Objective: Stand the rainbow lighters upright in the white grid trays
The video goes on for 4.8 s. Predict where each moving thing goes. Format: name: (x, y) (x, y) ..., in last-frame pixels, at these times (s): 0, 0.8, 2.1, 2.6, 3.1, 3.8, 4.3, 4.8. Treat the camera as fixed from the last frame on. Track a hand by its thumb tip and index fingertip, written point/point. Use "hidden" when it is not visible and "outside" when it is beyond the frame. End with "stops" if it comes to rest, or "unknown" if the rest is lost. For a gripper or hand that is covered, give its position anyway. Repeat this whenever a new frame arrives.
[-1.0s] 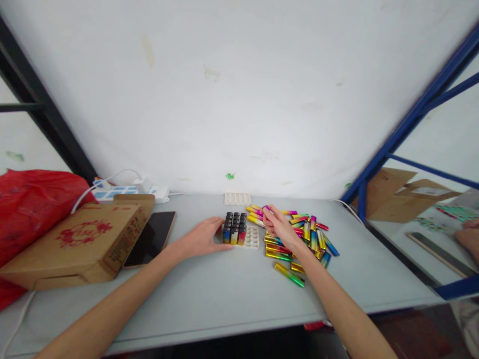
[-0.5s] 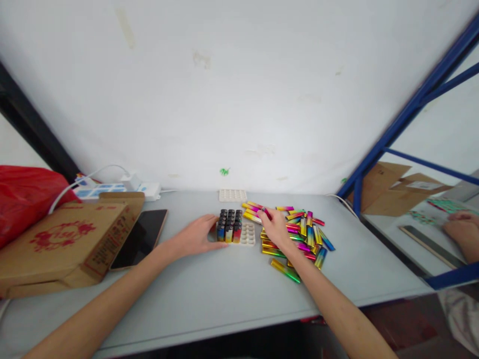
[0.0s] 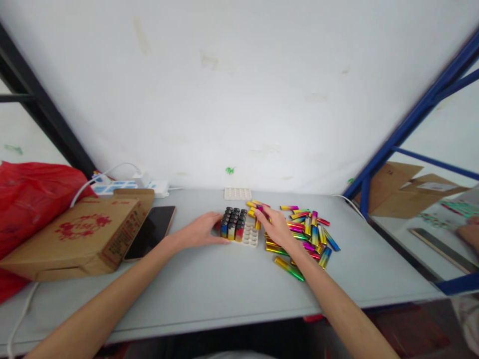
pink and gold lighter: (259, 218) (249, 220) (249, 220) (249, 220) (249, 220) hidden hidden hidden
green and gold lighter: (290, 269) (290, 269) (265, 206) (266, 217) (259, 218) (249, 223) stops
right hand: (254, 211)/(258, 221) (256, 218)/(255, 215) (261, 191)/(262, 210) (263, 201)/(264, 223) (255, 211)/(258, 217) (250, 223)/(259, 231) (309, 204)/(309, 200) (327, 194)/(325, 191)

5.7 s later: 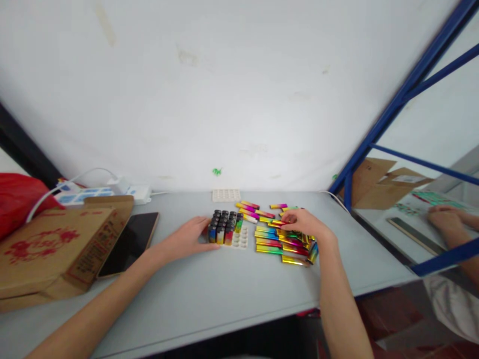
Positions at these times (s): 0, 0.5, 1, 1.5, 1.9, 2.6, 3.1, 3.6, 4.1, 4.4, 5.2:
magenta and gold lighter: hidden (285, 223) (275, 207) (261, 211) (261, 216) (250, 229) (241, 229) stops
silver and gold lighter: (294, 260) (294, 260) (294, 260) (294, 260) (294, 260) (294, 260) (294, 260) (294, 260) (294, 262) (298, 241) (256, 208)
right hand: (281, 228)/(281, 225) (279, 226)/(280, 227) (276, 210)/(274, 211) (258, 199)/(256, 211) (247, 208)/(256, 225) (243, 222)/(249, 232) (240, 229)/(248, 235) (259, 222)/(262, 226) (301, 267)/(294, 263) (303, 247)/(296, 244) (253, 197)/(247, 206)

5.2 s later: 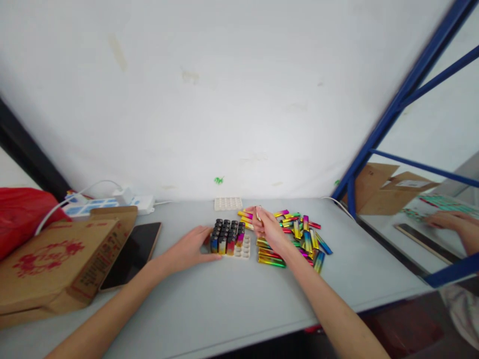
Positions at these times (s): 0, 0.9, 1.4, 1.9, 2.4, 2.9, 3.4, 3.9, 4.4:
silver and gold lighter: (258, 217) (250, 239) (247, 243) (236, 245) stops
magenta and gold lighter: hidden hidden hidden hidden hidden (306, 220) (268, 214) (265, 224) (262, 228)
right hand: (255, 207)/(249, 215) (246, 228)/(251, 239) (240, 242)/(240, 242) (233, 246)/(243, 244) (285, 210)/(284, 212) (303, 216)/(305, 211) (264, 209)/(264, 213) (254, 218)/(260, 234) (250, 221)/(260, 236)

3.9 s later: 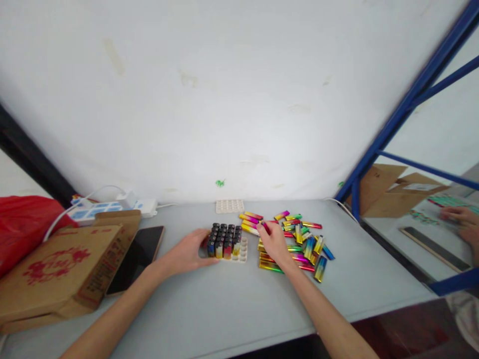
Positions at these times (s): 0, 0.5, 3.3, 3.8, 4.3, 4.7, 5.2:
magenta and gold lighter: (266, 228) (264, 233) (230, 259) stops
blue and gold lighter: hidden hidden (270, 246) (270, 246) (270, 246) (271, 243) (266, 224)

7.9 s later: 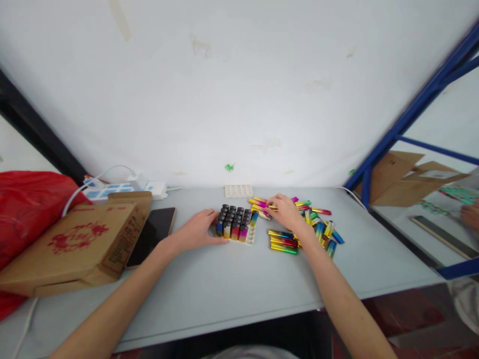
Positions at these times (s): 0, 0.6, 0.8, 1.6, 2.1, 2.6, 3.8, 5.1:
magenta and gold lighter: (266, 207) (276, 199) (273, 202) (272, 206) (260, 220) (254, 221) stops
right hand: (266, 208)/(265, 207) (275, 193)/(276, 197) (273, 194)/(272, 197) (263, 201)/(266, 213) (255, 215)/(266, 226) (251, 220)/(262, 228) unknown

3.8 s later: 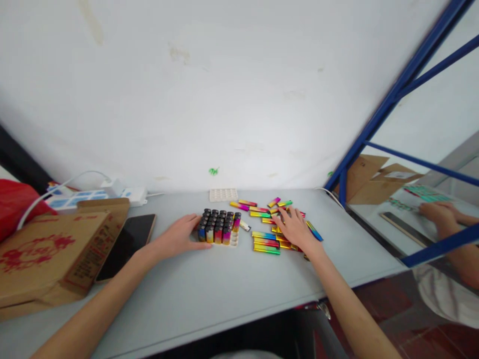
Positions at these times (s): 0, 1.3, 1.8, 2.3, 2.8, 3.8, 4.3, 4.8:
green and gold lighter: hidden (264, 196) (257, 214) (256, 212) (244, 227) (236, 229) stops
pink and gold lighter: hidden hidden hidden (246, 204) (246, 204) (246, 204) (254, 204) (256, 202)

